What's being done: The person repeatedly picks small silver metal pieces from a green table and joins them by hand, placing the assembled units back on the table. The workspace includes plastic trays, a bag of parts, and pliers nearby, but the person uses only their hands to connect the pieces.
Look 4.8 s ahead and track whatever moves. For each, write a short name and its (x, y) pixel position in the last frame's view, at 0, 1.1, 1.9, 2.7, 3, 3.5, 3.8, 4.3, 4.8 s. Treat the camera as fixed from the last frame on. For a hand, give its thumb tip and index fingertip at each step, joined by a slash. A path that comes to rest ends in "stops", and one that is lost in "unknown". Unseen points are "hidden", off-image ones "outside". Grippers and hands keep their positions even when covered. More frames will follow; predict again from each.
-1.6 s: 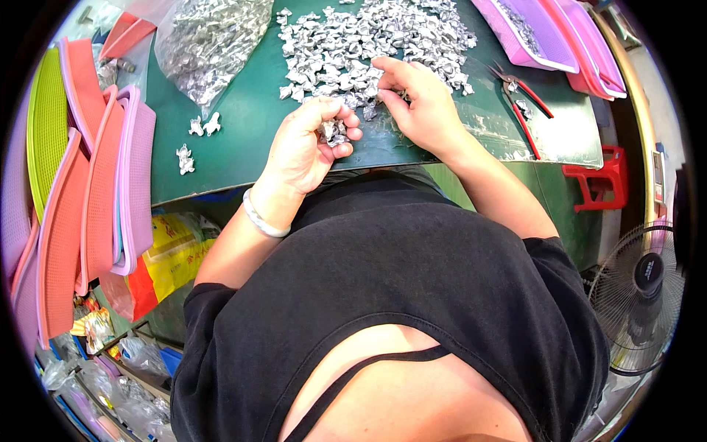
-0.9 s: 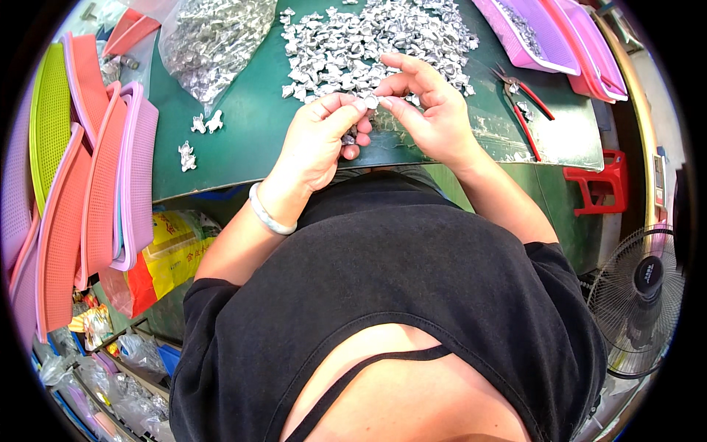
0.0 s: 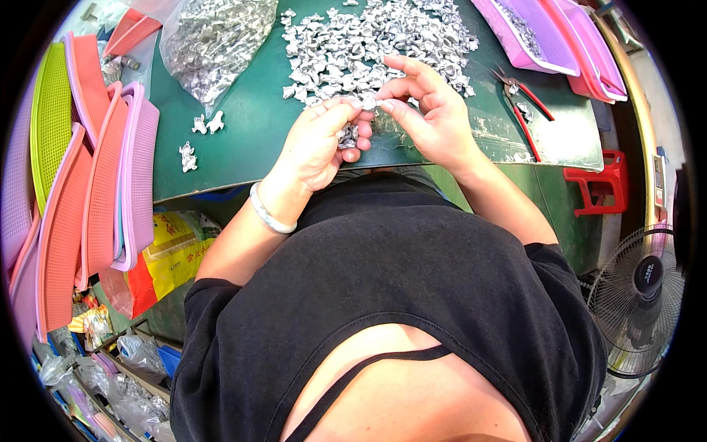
handful of silver metal pieces: (347, 136) (335, 128) hidden (341, 139) (345, 139) (344, 136) (333, 131) (315, 121) hidden
small silver metal piece: hidden (372, 111) (368, 112) (368, 107) (373, 107) (391, 89) (401, 81) hidden hidden
left hand: (356, 103)/(365, 114) (337, 97)/(350, 100) (359, 113)/(363, 111) (354, 103)/(359, 108) (359, 105)/(365, 109) (358, 102)/(368, 109) unknown
right hand: (390, 104)/(387, 62) (387, 108)/(379, 66) (381, 108)/(370, 78) (385, 109)/(376, 72) (390, 107)/(381, 70) (408, 91)/(403, 55) (417, 84)/(414, 52) (548, 28)/(560, 16) (517, 45)/(524, 27)

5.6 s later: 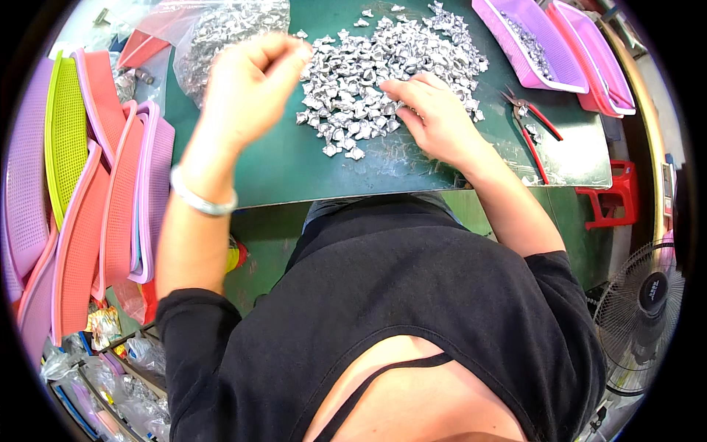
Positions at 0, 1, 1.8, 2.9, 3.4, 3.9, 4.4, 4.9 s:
left hand: (305, 55)/(307, 54) (371, 114)/(376, 122) (371, 121)/(374, 123) (379, 120)/(383, 124) (375, 118)/(382, 122) (375, 121)/(380, 122) (373, 124)/(380, 112) (374, 129)/(380, 116)
right hand: (401, 111)/(387, 88) (398, 105)/(382, 78) (400, 117)/(390, 85) (399, 127)/(391, 93) (400, 127)/(390, 98) (404, 126)/(394, 95) (405, 122)/(401, 87) (406, 124)/(403, 88)

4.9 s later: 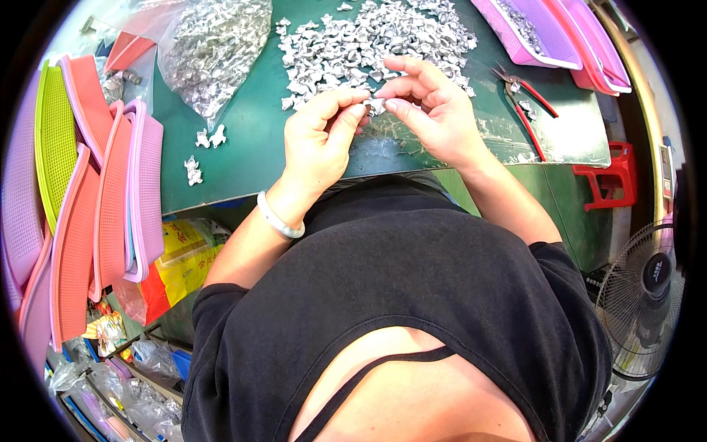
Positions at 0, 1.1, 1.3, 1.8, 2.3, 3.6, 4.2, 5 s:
left hand: (359, 109)/(365, 96) (362, 108)/(366, 100) (358, 102)/(365, 101) (358, 98)/(369, 100) (350, 101)/(359, 100) (337, 87)/(345, 82) (346, 81)/(353, 91) (343, 87)/(351, 100)
right hand: (392, 103)/(387, 66) (390, 107)/(384, 70) (388, 106)/(380, 73) (389, 106)/(379, 76) outside (368, 48)/(354, 24) (373, 71)/(360, 54) (383, 84)/(368, 65)

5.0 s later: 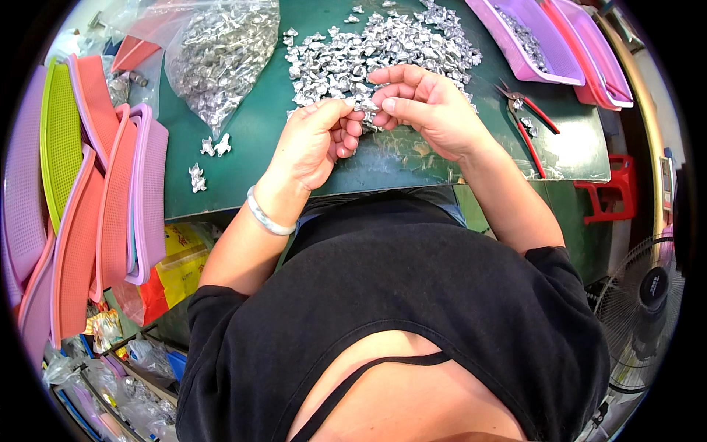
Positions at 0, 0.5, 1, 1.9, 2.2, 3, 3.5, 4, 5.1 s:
handful of silver metal pieces: hidden hidden (328, 138) (335, 147) (332, 146) (325, 148) (323, 151) (329, 155) (330, 156)
left hand: (348, 102)/(356, 116) (344, 112)/(351, 114) (332, 119)/(344, 112) (348, 117)/(354, 129) (343, 115)/(349, 128) (333, 120)/(340, 122) (325, 124)/(335, 121) (336, 129)/(344, 127) (341, 121)/(347, 132)
right hand: (388, 101)/(373, 81) (393, 104)/(380, 80) (393, 120)/(381, 95) (384, 122)/(373, 90) (380, 127)/(367, 96) (386, 128)/(361, 102) (382, 136)/(358, 115) (385, 137)/(373, 106) (383, 127)/(364, 97)

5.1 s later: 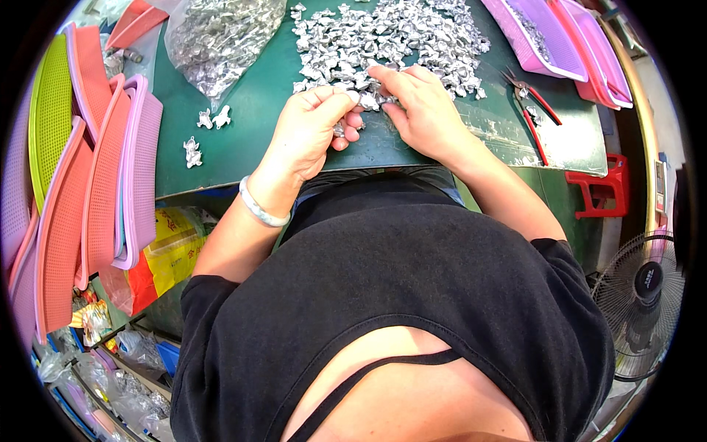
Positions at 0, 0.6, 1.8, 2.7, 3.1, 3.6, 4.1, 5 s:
left hand: (352, 94)/(358, 105) (346, 99)/(355, 101) (362, 100)/(372, 111) (332, 88)/(347, 90) (344, 93)/(353, 96) (358, 98)/(366, 107) (359, 92)/(367, 104) (355, 95)/(365, 96)
right hand: (392, 104)/(375, 71) (397, 106)/(384, 72) (401, 102)/(388, 60) (399, 104)/(391, 65) (395, 106)/(377, 83) (396, 105)/(382, 67) (397, 104)/(393, 59) (398, 104)/(391, 59)

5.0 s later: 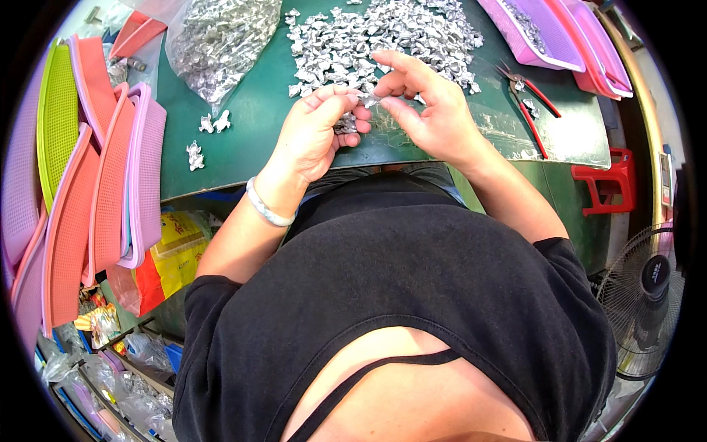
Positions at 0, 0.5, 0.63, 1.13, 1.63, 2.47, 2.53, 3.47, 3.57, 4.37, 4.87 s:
handful of silver metal pieces: (346, 124) (329, 120) (329, 123) (331, 123) (327, 129) (346, 125) (346, 125) (348, 122) (345, 122) (343, 124) (344, 116)
left hand: (348, 95)/(358, 96) (327, 92)/(340, 93) (333, 98)/(342, 95) (337, 100)/(347, 97) (331, 108)/(344, 101) (356, 90)/(364, 103) (357, 90)/(365, 102) (360, 89)/(364, 93) (354, 89)/(358, 93) (351, 88)/(359, 99) (353, 81)/(359, 93)
right hand: (390, 102)/(379, 59) (378, 87)/(354, 59) (380, 86)/(355, 62) (382, 105)/(352, 77) (383, 104)/(359, 79) (391, 95)/(377, 54) (391, 96)/(378, 54) (401, 92)/(390, 49) (402, 87)/(387, 49) (380, 94)/(360, 49) (387, 81)/(377, 44)

